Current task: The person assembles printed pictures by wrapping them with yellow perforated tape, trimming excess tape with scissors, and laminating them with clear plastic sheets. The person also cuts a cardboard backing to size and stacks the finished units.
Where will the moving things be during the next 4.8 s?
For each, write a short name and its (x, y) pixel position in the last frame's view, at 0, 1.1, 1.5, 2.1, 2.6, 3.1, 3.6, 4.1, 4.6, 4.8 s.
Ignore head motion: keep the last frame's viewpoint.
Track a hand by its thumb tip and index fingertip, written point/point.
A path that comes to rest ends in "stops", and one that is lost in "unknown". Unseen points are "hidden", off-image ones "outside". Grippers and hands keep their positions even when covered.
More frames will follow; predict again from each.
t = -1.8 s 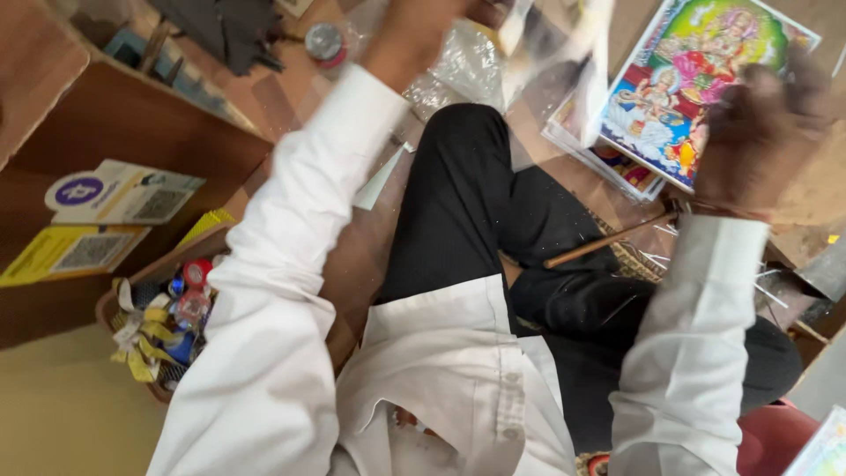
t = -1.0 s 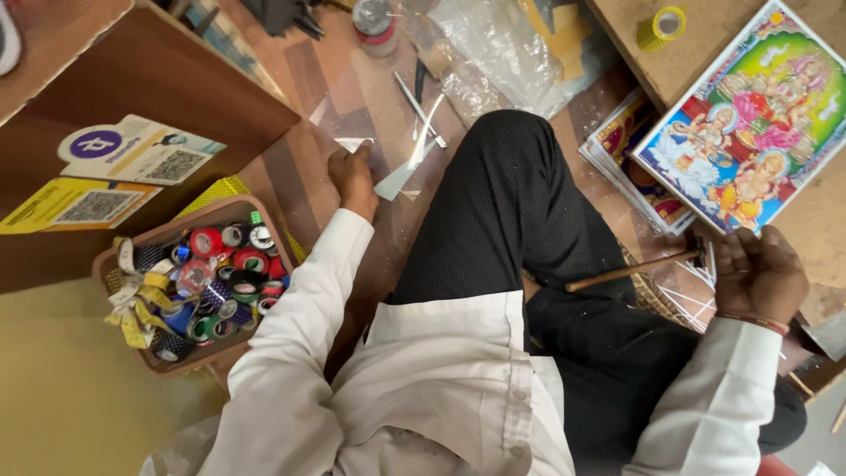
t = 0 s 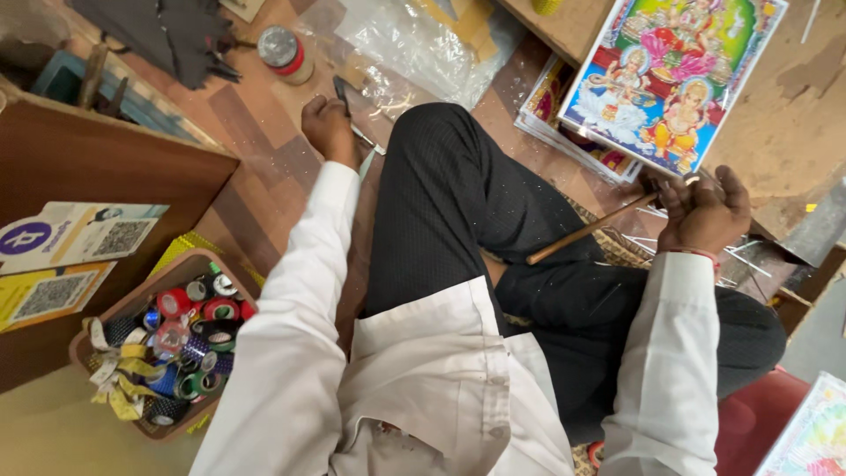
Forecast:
colourful deity picture with cardboard backing: (671, 69) (656, 90) (648, 107) (660, 91) (669, 83) (669, 84) (672, 80) (676, 81) (674, 85) (672, 89)
left hand: (337, 89)/(323, 79) (566, 134)/(585, 89) (564, 131)/(582, 92) (570, 130)/(586, 81) (571, 131)/(584, 87) (565, 125)/(581, 78) (568, 122)/(578, 96) (565, 119)/(569, 108) (564, 123)/(563, 116) (565, 121)/(568, 106)
right hand: (706, 184)/(721, 168) (665, 183)/(694, 167) (668, 186)/(690, 169) (663, 183)/(686, 173) (667, 183)/(693, 167) (662, 180)/(695, 169) stops

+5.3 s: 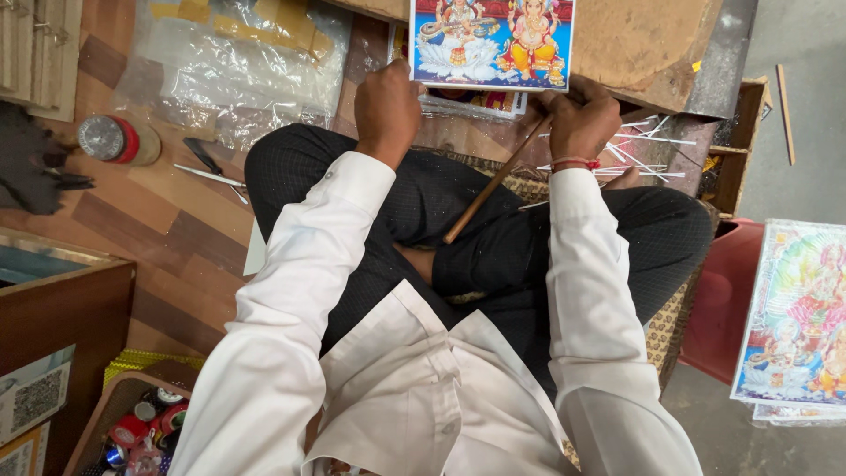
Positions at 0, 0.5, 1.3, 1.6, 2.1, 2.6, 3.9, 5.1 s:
yellow dotted tape roll: outside outside (481, 137) (465, 163) (436, 141) (366, 100) (378, 93) (382, 101)
left hand: (419, 84)/(409, 82) (386, 45)/(362, 9) (463, 159)/(470, 136) (472, 187)/(463, 169) (450, 157)/(435, 141) (405, 102)/(383, 89) (409, 92)/(401, 86) (412, 89)/(406, 87)
right hand: (549, 93)/(567, 77) (561, 91)/(587, 73) (505, 141)/(500, 120) (489, 163)/(488, 159) (518, 130)/(523, 130) (563, 108)/(557, 116) (568, 99)/(562, 112) (564, 90)/(578, 78)

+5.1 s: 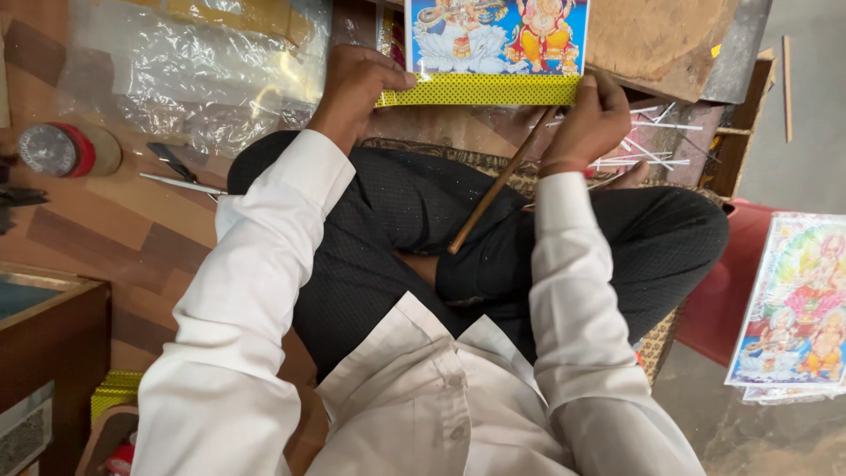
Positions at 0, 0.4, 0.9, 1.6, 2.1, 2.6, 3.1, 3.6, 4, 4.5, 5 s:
colourful deity picture with cardboard backing: (496, 24) (496, 24) (492, 25) (494, 22) (519, 24) stops
yellow dotted tape roll: (375, 93) (375, 91) (374, 93) (372, 96) (401, 106) (415, 108) (409, 105) (409, 106) (410, 106) hidden hidden
orange-handled scissors: (632, 363) (632, 363) (632, 363) (632, 363) (632, 363) (620, 367) (471, 245) (458, 196) (460, 196) (490, 232) (617, 366)
left hand: (408, 78)/(401, 75) (408, 78)/(404, 74) (410, 80)/(404, 74) (406, 77)/(399, 70) (434, 85)/(431, 82) (438, 83)/(441, 83) (435, 77)/(432, 85) (437, 82)/(430, 91) (434, 83)/(429, 90) (382, 3)/(387, 4) unknown
right hand: (575, 77)/(591, 62) (447, 128)/(456, 95) (545, 80)/(575, 48) (570, 83)/(567, 41) (668, 312)/(684, 314) (620, 368)/(638, 355) (490, 243)/(462, 236) (458, 201)/(449, 186) (454, 202)/(449, 182) (491, 275)/(491, 220) (599, 376)/(625, 366)

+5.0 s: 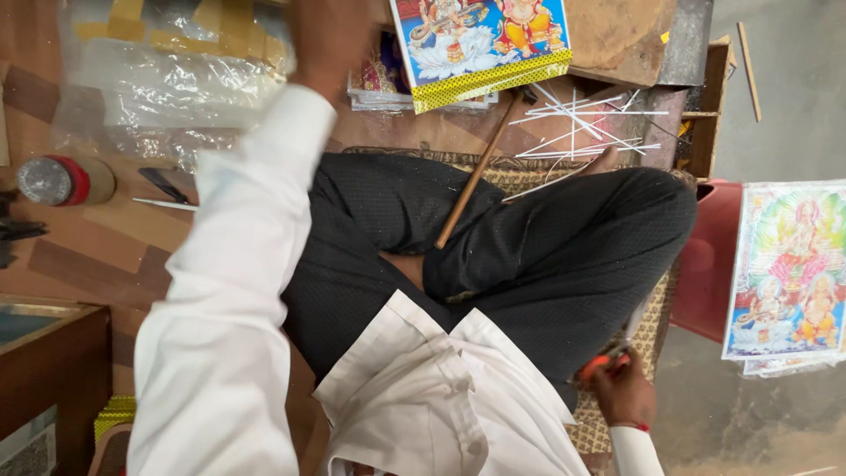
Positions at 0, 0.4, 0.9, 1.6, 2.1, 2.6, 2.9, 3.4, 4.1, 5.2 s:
colourful deity picture with cardboard backing: (480, 29) (489, 30) (484, 14) outside outside (807, 67) outside (733, 159) (751, 116) outside
right hand: (600, 364)/(626, 353) (672, 259)/(683, 249) (512, 76)/(548, 21) (573, 23)/outside (585, 67)/outside (638, 356)/(610, 140) (648, 431)/(679, 202) outside outside (679, 110)/(639, 64)

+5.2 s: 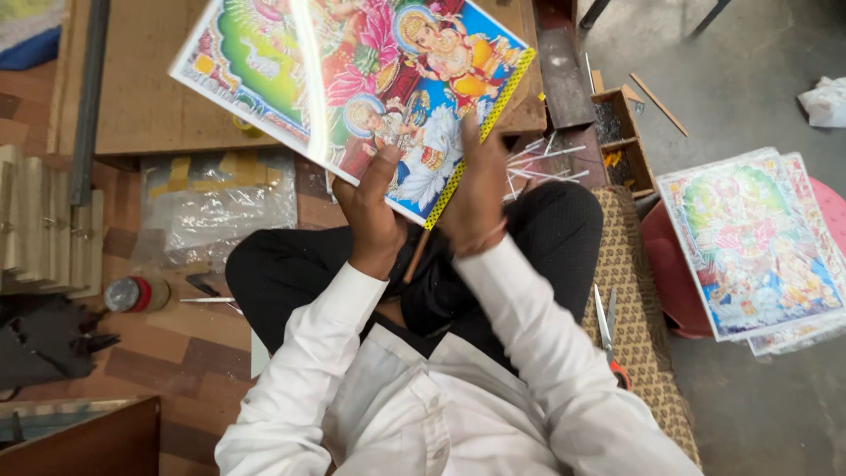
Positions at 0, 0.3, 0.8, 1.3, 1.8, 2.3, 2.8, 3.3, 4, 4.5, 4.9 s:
colourful deity picture with cardboard backing: (364, 73) (321, 67) (406, 82) (416, 108) (411, 131) (415, 143) (432, 122) (395, 122) (354, 53) (319, 68) (318, 72)
left hand: (390, 154)/(379, 128) (374, 149)/(369, 136) (253, 129)/(290, 116) (301, 159)/(318, 147) (319, 176)/(326, 166) (336, 186)/(340, 172) (344, 184)/(344, 179) (330, 171)/(332, 169) (395, 153)/(373, 134) (328, 170)/(340, 161) (376, 172)/(359, 139)
right hand: (471, 124)/(451, 109) (415, 199)/(395, 191) (546, 142)/(530, 139) (548, 149)/(530, 137) (554, 134)/(528, 120) (430, 213)/(419, 186) (411, 231)/(426, 179) (418, 215)/(465, 166) (407, 157)/(408, 139) (410, 149)/(412, 113) (474, 112)/(443, 100)

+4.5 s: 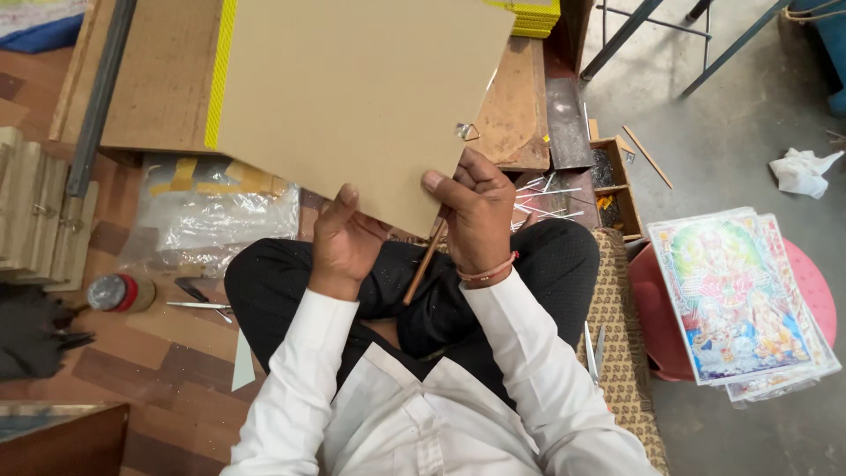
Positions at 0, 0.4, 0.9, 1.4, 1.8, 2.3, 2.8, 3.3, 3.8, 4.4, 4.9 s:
colourful deity picture with cardboard backing: (354, 93) (356, 97) (355, 100) (361, 115) (376, 157) (368, 150) (381, 194) (371, 142) (353, 124) (347, 123) (351, 112)
orange-handled scissors: (595, 368) (595, 368) (595, 368) (595, 368) (595, 368) (595, 368) (595, 368) (596, 401) (479, 294) (462, 282) (450, 283)
left hand: (349, 189)/(360, 181) (397, 195)/(383, 162) (396, 210)/(379, 175) (392, 222)/(382, 186) (413, 224)/(406, 191) (410, 213)/(397, 178) (379, 205)/(382, 197) (401, 180)/(398, 159) (405, 185)/(388, 149) (407, 193)/(383, 156) (406, 195)/(388, 163)
right hand: (433, 177)/(437, 143) (500, 150)/(470, 135) (496, 126)/(475, 117) (492, 131)/(483, 110) (510, 135)/(517, 141) (471, 204)/(467, 190) (616, 345)/(620, 344) (586, 417)/(605, 415) (495, 339)/(453, 294) (449, 330)/(437, 278) (417, 318)/(429, 285)

